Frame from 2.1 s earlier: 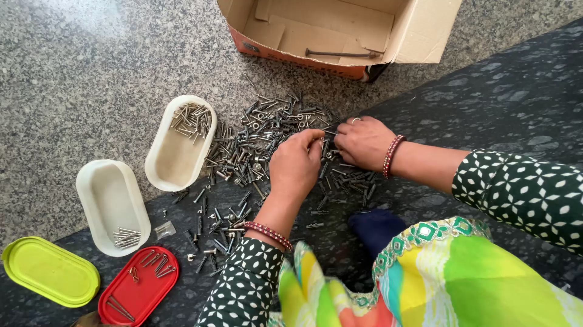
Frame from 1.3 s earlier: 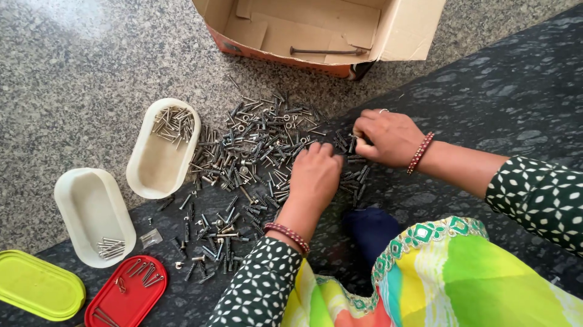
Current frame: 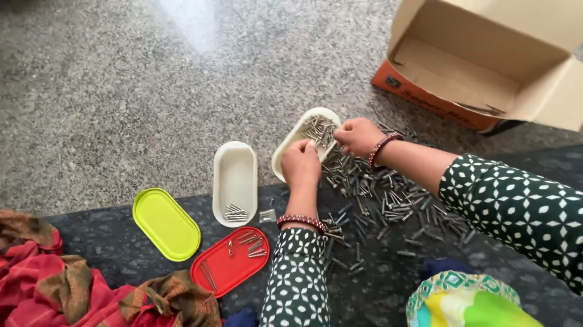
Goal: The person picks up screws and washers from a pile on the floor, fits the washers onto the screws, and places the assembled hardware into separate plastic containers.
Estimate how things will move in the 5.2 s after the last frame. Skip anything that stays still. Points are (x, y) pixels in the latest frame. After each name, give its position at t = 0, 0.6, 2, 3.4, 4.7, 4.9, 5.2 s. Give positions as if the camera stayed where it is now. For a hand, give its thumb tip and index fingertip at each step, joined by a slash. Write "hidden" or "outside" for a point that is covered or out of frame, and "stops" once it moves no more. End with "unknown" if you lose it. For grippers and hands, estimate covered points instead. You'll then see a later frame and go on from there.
left hand: (312, 141)/(310, 142) (339, 151)/(339, 146) (423, 207)/(414, 207) (369, 168)/(360, 159) (383, 216)/(381, 186) (378, 214)/(378, 188) (390, 216)/(384, 208)
right hand: (335, 134)/(340, 143) (395, 155)/(393, 155) (432, 203)/(436, 200) (389, 170)/(380, 165) (414, 203)/(405, 179) (417, 207)/(410, 183) (414, 211)/(412, 202)

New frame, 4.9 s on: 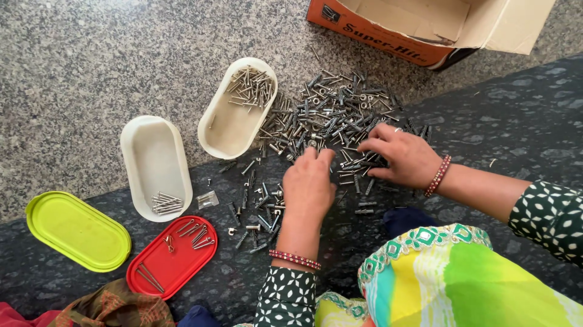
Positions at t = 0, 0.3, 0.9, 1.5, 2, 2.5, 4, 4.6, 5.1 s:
silver screw: hidden hidden hidden (347, 147) (267, 95) hidden hidden hidden hidden
left hand: (333, 188)/(330, 159) (346, 187)/(338, 179) (342, 180)/(335, 171) (341, 169)/(330, 171) (266, 100)/(251, 94) (327, 137)/(320, 122) (334, 149)/(336, 148) (334, 147)/(332, 145) (319, 151)/(317, 141)
right hand: (371, 174)/(363, 149) (369, 178)/(366, 169) (372, 166)/(370, 161) (352, 152)/(355, 147) (274, 101)/(269, 91) (335, 131)/(330, 123) (366, 161)/(355, 148) (362, 159)/(352, 149) (368, 161)/(358, 134)

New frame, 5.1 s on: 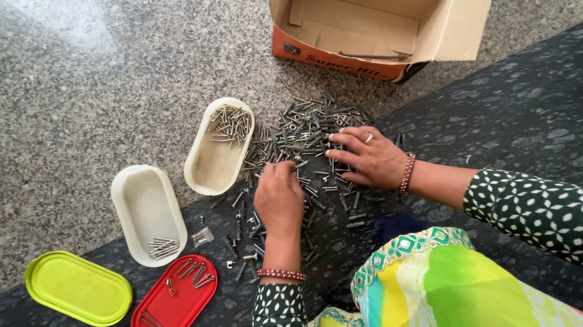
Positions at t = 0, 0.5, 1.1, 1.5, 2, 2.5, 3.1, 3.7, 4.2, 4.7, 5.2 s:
left hand: (293, 173)/(291, 165) (280, 176)/(273, 180) (292, 199)/(268, 183) (317, 220)/(307, 208) (294, 189)/(286, 166) (314, 188)/(306, 173) (311, 196)/(306, 183) (290, 196)/(284, 188) (314, 190)/(305, 185) (315, 191)/(307, 185) (327, 186)/(327, 184)
right hand: (343, 176)/(328, 152) (349, 176)/(336, 141) (362, 185)/(346, 160) (355, 200)/(346, 177) (372, 203)/(355, 178) (368, 199)/(353, 177) (363, 192)/(350, 173) (359, 193)/(351, 181) (357, 191)/(349, 178) (357, 188)/(349, 175) (371, 162)/(359, 159)

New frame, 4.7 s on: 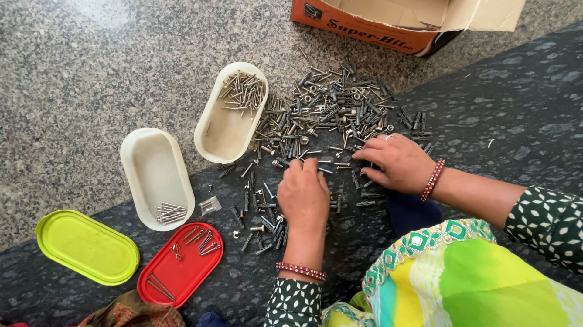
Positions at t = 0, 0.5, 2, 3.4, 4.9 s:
left hand: (321, 174)/(314, 167) (335, 169)/(335, 167) (255, 113)/(251, 110) (237, 174)/(241, 165) (306, 166)/(309, 158)
right hand: (365, 173)/(357, 159) (381, 148)/(369, 144) (355, 146)/(344, 142) (356, 159)/(346, 150) (351, 163)/(342, 153)

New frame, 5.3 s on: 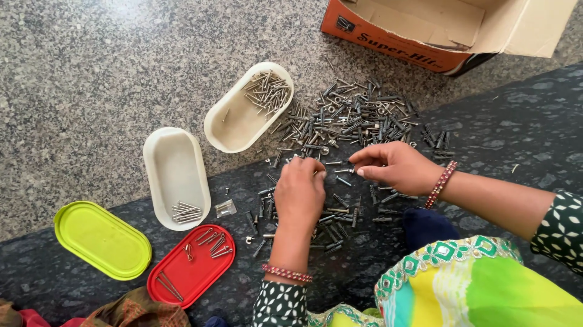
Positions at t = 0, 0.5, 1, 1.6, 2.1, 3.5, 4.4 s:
silver screw: hidden hidden (321, 169) (323, 139) (262, 99) hidden hidden
left hand: (323, 171)/(319, 171) (321, 172)/(317, 172) (322, 172)/(312, 173) (329, 145)/(322, 142) (264, 99)/(262, 97) (316, 160)/(307, 166) (325, 155)/(319, 159)
right hand: (362, 172)/(351, 162) (363, 175)/(352, 165) (362, 176)/(353, 167) (333, 133)/(326, 131) (294, 103)/(290, 97) (348, 179)/(350, 175) (336, 149)/(325, 150)

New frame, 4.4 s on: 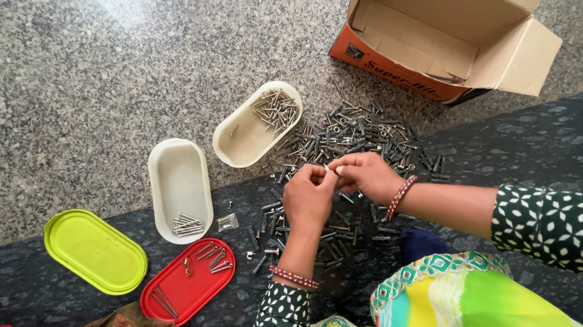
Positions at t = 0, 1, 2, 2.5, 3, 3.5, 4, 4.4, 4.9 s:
silver screw: hidden hidden hidden hidden hidden hidden (306, 163) (296, 164) (263, 98)
left hand: (332, 173)/(325, 176) (262, 155)/(260, 156) (289, 181)/(283, 180) (312, 183)/(309, 178) (285, 179)/(274, 162) (296, 201)/(294, 193) (298, 173)/(293, 165) (301, 170)/(292, 158) (266, 110)/(256, 96)
right hand: (340, 168)/(329, 168) (345, 167)/(334, 159) (339, 172)/(331, 167) (336, 184)/(329, 178) (335, 193)/(326, 183) (329, 188)/(322, 184) (319, 169)/(316, 169) (314, 166)/(305, 163) (325, 161)/(310, 152)

